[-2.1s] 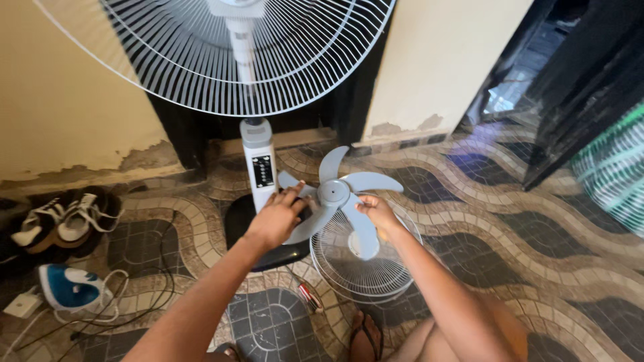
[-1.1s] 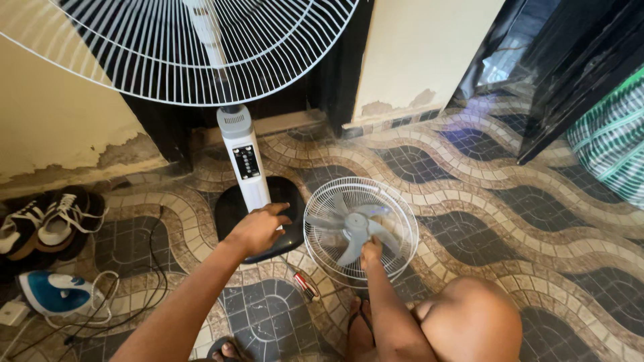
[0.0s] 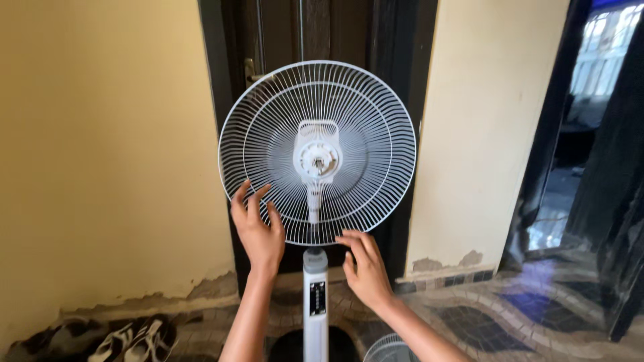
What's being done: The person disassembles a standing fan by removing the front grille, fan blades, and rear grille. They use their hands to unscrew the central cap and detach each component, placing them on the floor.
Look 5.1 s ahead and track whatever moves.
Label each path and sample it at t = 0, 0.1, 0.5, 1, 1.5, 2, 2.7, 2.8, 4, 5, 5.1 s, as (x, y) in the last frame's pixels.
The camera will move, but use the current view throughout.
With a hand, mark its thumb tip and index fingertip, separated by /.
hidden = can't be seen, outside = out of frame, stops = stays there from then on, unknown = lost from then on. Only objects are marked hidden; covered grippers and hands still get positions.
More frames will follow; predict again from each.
left hand: (270, 203)/(266, 185) (264, 203)/(257, 183) (260, 201)/(244, 178) (250, 202)/(238, 178) (251, 200)/(221, 172) stops
right hand: (347, 255)/(341, 239) (341, 236)/(335, 215) (325, 183)/(311, 173) (314, 178)/(321, 161) (319, 175)/(316, 163) (320, 178)/(315, 170) (318, 179)/(321, 169) (322, 179)/(318, 166) (319, 179)/(324, 171) (322, 178)/(320, 167) (331, 178)/(318, 168)

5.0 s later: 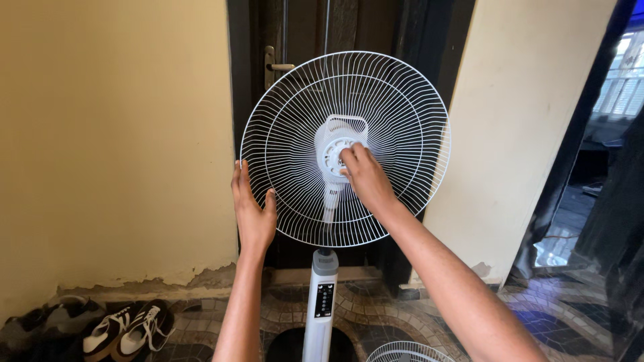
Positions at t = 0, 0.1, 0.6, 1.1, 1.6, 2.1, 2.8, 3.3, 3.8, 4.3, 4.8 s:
right hand: (344, 171)/(344, 159) (354, 171)/(341, 160) (350, 166)/(342, 160) (357, 179)/(356, 161) (347, 171)/(340, 163) (352, 170)/(347, 159) (351, 169)/(344, 161) (348, 167)/(351, 159) (344, 169)/(348, 162) (343, 165)/(349, 168) (351, 169)/(344, 158)

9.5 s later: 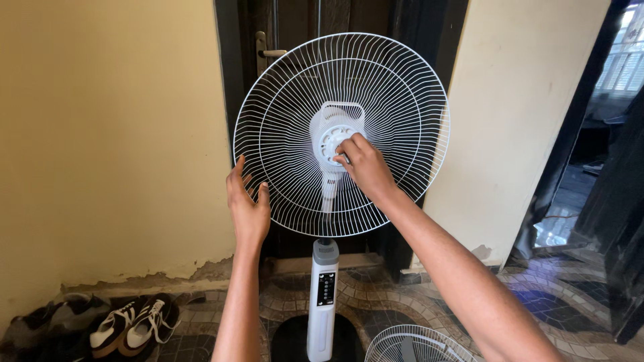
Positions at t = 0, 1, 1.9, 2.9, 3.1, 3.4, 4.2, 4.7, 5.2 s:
right hand: (337, 162)/(342, 153) (343, 158)/(338, 150) (337, 159)/(343, 151) (342, 157)/(342, 151) (334, 164)/(346, 151) (353, 186)/(358, 184) (342, 160)/(338, 153) stops

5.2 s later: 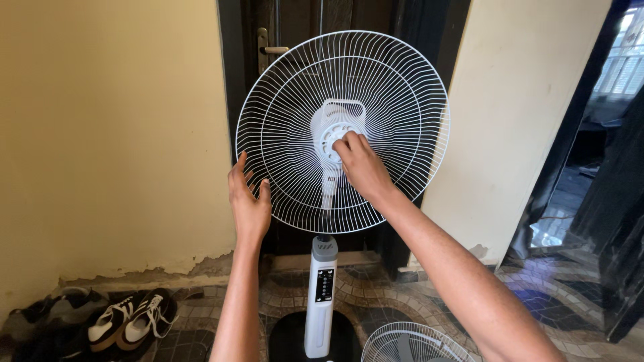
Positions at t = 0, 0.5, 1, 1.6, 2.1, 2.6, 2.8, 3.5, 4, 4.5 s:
left hand: (266, 180)/(240, 152) (265, 179)/(239, 154) (266, 178)/(239, 155) (264, 180)/(238, 154) (264, 181)/(237, 153) (269, 181)/(237, 151) (268, 181)/(237, 152) (265, 181)/(238, 153) (257, 196)/(241, 152) (254, 198)/(241, 153)
right hand: (343, 160)/(338, 148) (341, 160)/(340, 147) (334, 158)/(346, 149) (336, 161)/(344, 140) (332, 157)/(337, 134) (342, 162)/(333, 141) (350, 165)/(327, 149) (328, 147)/(357, 133) (328, 148)/(350, 135) (338, 164)/(337, 142)

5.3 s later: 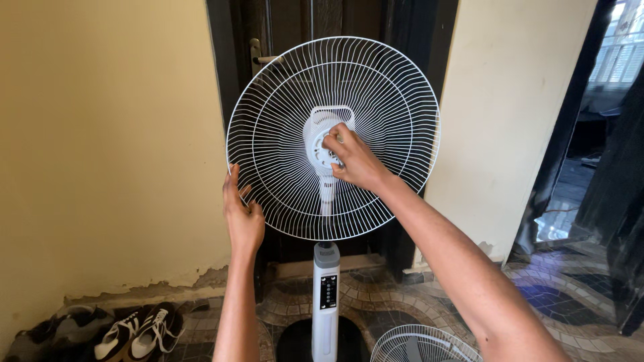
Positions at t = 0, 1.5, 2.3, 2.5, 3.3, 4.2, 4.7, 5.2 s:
left hand: (250, 207)/(233, 164) (240, 204)/(231, 172) (244, 209)/(228, 170) (245, 207)/(230, 169) (245, 206)/(232, 170) (263, 203)/(249, 186) (267, 203)/(266, 190) (255, 199)/(261, 185)
right hand: (332, 168)/(326, 148) (321, 159)/(335, 139) (342, 170)/(322, 155) (349, 168)/(327, 141) (326, 163)/(335, 138) (333, 164)/(334, 139) (352, 162)/(323, 154) (316, 153)/(337, 133)

